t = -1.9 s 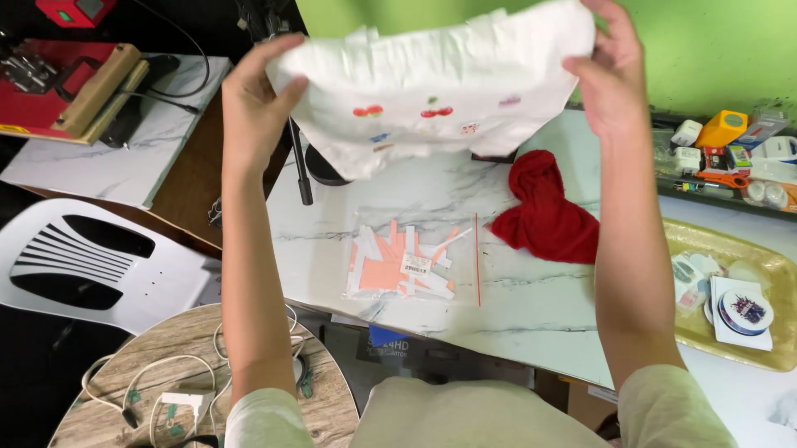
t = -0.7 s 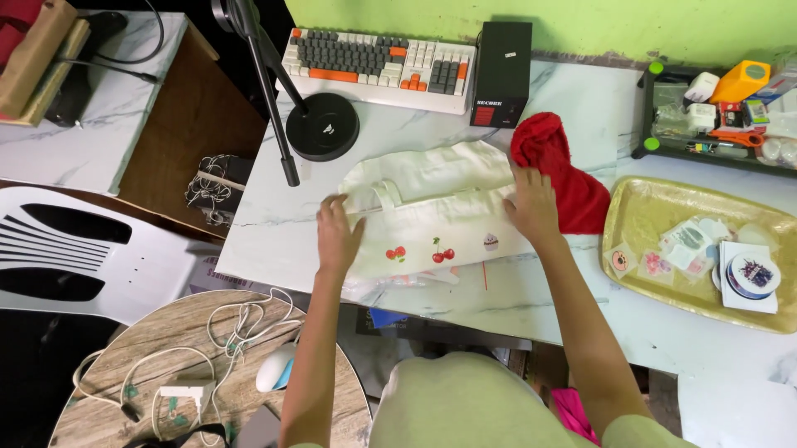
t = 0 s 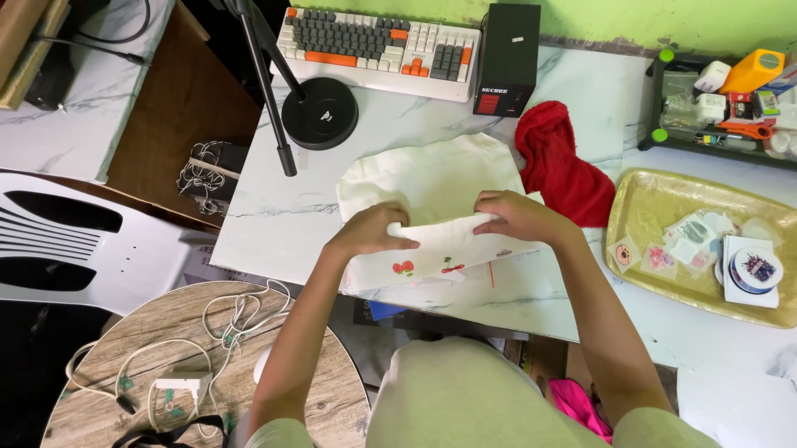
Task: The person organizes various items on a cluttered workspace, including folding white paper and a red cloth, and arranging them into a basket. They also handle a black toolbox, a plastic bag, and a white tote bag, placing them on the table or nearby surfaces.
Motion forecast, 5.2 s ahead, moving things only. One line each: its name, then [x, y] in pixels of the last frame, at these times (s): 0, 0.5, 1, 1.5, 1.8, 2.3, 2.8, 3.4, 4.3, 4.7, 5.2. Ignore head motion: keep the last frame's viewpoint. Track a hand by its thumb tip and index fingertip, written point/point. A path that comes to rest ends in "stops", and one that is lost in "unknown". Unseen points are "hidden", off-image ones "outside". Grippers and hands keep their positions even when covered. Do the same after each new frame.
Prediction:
white printed tote bag: [436, 209] [434, 209] [432, 206] [423, 192] [428, 176] [428, 187] [437, 191] [436, 198] [424, 207] [404, 174] [397, 187]
left hand: [416, 247]/[405, 227] [410, 227]/[404, 206] [397, 232]/[404, 224] [359, 216]/[347, 216] [374, 190]/[361, 168] [401, 197]/[380, 171] [407, 203]/[388, 177] [438, 189]/[436, 175] [409, 242]/[412, 223] [395, 195]/[398, 214] [379, 182]/[381, 188]
right hand: [476, 234]/[479, 217] [472, 227]/[464, 199] [497, 223]/[477, 207] [463, 156]/[459, 143] [410, 183]/[405, 160] [440, 174]/[434, 151] [469, 173]/[474, 146] [454, 225]/[448, 218] [450, 227]/[443, 205] [430, 169]/[444, 171] [409, 161]/[425, 159]

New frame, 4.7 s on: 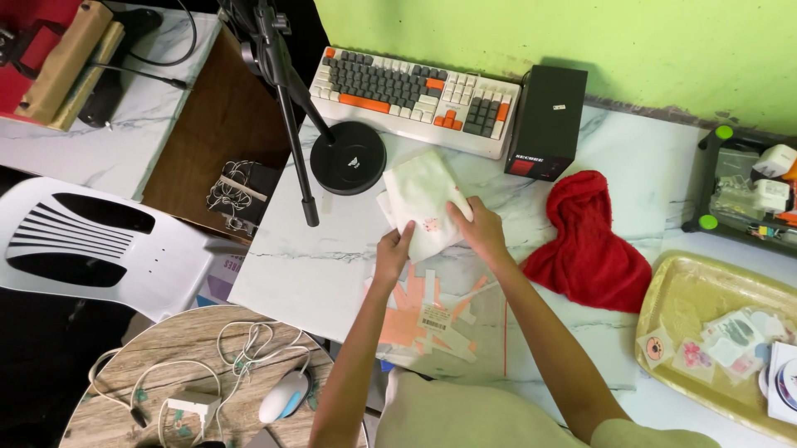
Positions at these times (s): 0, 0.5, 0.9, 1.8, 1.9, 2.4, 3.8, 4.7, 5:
white printed tote bag: [423, 205] [414, 218] [411, 218] [426, 225] [443, 220] [563, 168] [640, 106] [644, 120] [644, 120]
clear zip bag of paper scraps: [433, 319] [433, 319] [433, 319] [433, 319] [433, 319] [433, 319] [433, 319] [441, 293] [423, 294]
red cloth: [585, 246] [585, 246] [585, 246] [585, 246] [585, 246] [585, 246] [585, 246] [540, 185] [476, 170]
left hand: [412, 225]/[413, 243] [397, 214]/[398, 218] [393, 218]/[375, 222] [427, 208]/[394, 191] [444, 204]/[413, 190] [516, 140]/[517, 146] [606, 145]/[628, 155] [456, 272]/[450, 251] [401, 273]/[395, 268]
right hand: [450, 205]/[463, 205] [429, 193]/[446, 191] [398, 221]/[390, 191] [436, 210]/[452, 209] [456, 206]/[464, 203] [583, 223]/[592, 197] [604, 123]/[611, 94] [483, 201]/[474, 177] [433, 185]/[424, 163]

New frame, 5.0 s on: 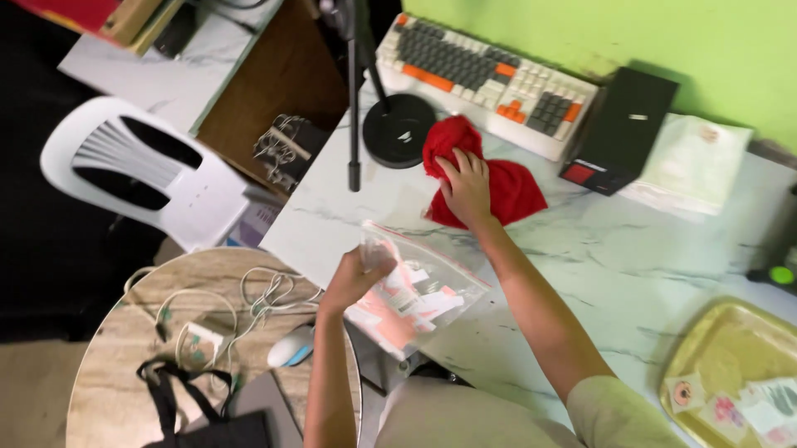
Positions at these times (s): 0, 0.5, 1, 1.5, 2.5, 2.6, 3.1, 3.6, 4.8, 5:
clear zip bag of paper scraps: [408, 292] [363, 311] [334, 294] [444, 258] [655, 312] [656, 306] [634, 287] [649, 313] [697, 407] outside
red cloth: [481, 180] [374, 186] [402, 278] [588, 289] [535, 351] stops
left hand: [390, 268]/[386, 260] [329, 289]/[322, 278] [317, 259]/[315, 247] [434, 214]/[439, 212] [588, 252]/[590, 246] [601, 259]/[601, 248] [576, 253]/[580, 248] [589, 258]/[600, 228] [635, 333]/[690, 307] [646, 410]/[715, 403]
right hand: [443, 183]/[436, 160] [342, 203]/[327, 181] [364, 303]/[351, 292] [566, 284]/[568, 259] [772, 369]/[795, 363] [756, 360]/[784, 358] [701, 331]/[702, 320] [740, 352]/[740, 337] outside outside

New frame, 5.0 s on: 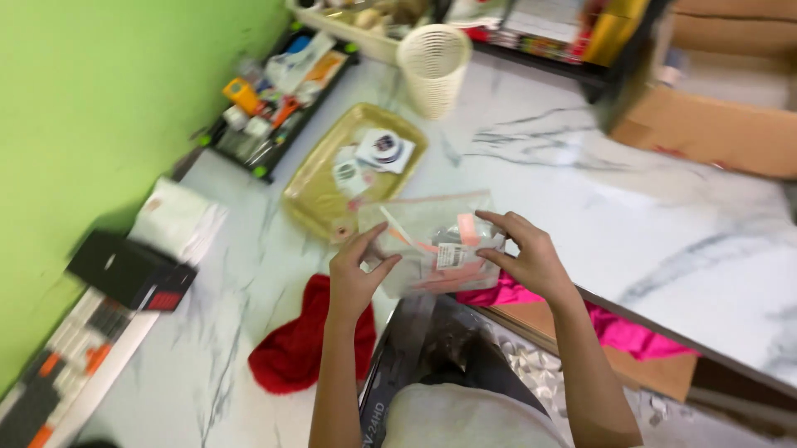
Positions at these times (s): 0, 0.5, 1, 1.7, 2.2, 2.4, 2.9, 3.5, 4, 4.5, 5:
clear zip bag of paper scraps: [432, 244] [623, 265] outside outside outside outside outside stops
red cloth: [309, 343] [309, 343] [309, 343] [309, 343] [309, 343] [309, 343] [309, 343] [309, 343] [356, 390] [315, 319] [423, 317]
gold tray with stickers: [355, 172] [355, 172] [355, 172] [355, 172] [355, 172] [355, 172] [355, 172] [355, 172] [355, 172] [355, 172] [368, 215]
left hand: [397, 259]/[382, 222] [542, 269]/[553, 223] [789, 285]/outside outside outside outside [795, 257]/outside [510, 279]/[503, 263] [332, 378]/[325, 370] [288, 427]/[280, 417] [362, 283]/[361, 275]
right hand: [480, 255]/[482, 207] [630, 320]/[659, 282] outside outside outside outside outside [520, 280]/[510, 258] [374, 398]/[339, 380] [316, 330]/[300, 312] [431, 324]/[409, 309]

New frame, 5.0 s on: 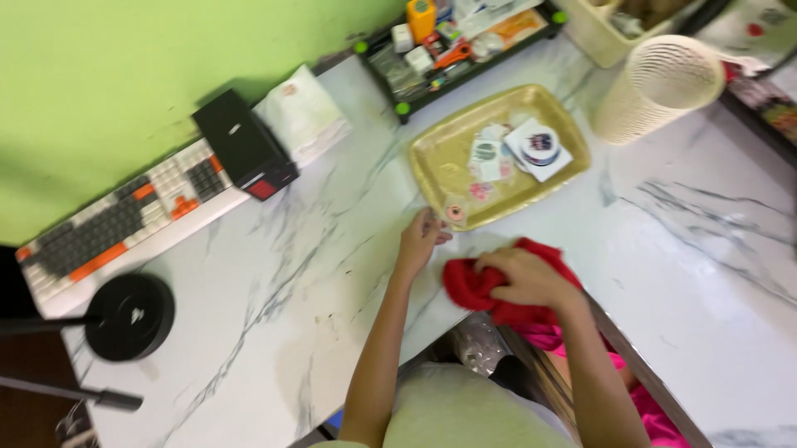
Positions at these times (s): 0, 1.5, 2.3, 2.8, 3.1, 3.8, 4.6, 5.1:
red cloth: [511, 284] [514, 244] [636, 180] [521, 236] [571, 291] outside outside outside
gold tray with stickers: [498, 157] [346, 218] [377, 192] stops
cream perforated plastic basket: [656, 87] [656, 87] [619, 80] [522, 111] [592, 148] outside outside outside
left hand: [438, 221]/[438, 214] [337, 230]/[324, 221] [617, 106]/[608, 95] [506, 149]/[499, 142] [560, 179]/[557, 170] outside outside outside
right hand: [496, 293]/[481, 268] [494, 245]/[488, 217] [625, 160]/[653, 129] [517, 244]/[502, 219] [586, 285]/[575, 252] outside outside outside

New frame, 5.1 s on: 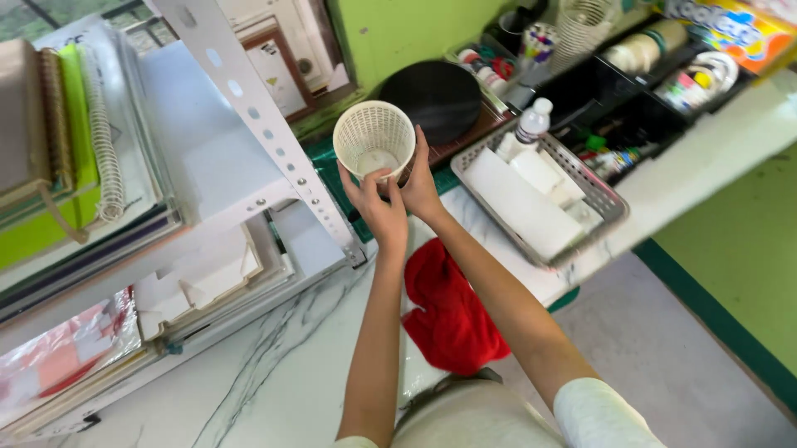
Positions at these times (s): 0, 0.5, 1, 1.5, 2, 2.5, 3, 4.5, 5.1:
red cloth: [451, 309] [451, 309] [477, 271] [453, 281] [390, 385] outside outside [245, 412] [192, 282]
cream perforated plastic basket: [375, 144] [392, 101] [375, 82] stops
left hand: [394, 175]/[389, 169] [420, 142]/[405, 126] [463, 231]/[434, 224] [445, 259]/[420, 249] [369, 403]/[354, 413] outside outside outside [51, 387]/[30, 380]
right hand: [374, 185]/[417, 126] [389, 141]/[411, 94] [456, 222]/[433, 186] [456, 238]/[426, 217] [397, 352]/[388, 344] [326, 427]/[291, 418] outside/[229, 439] [251, 315]/[235, 315] [263, 202]/[253, 197]

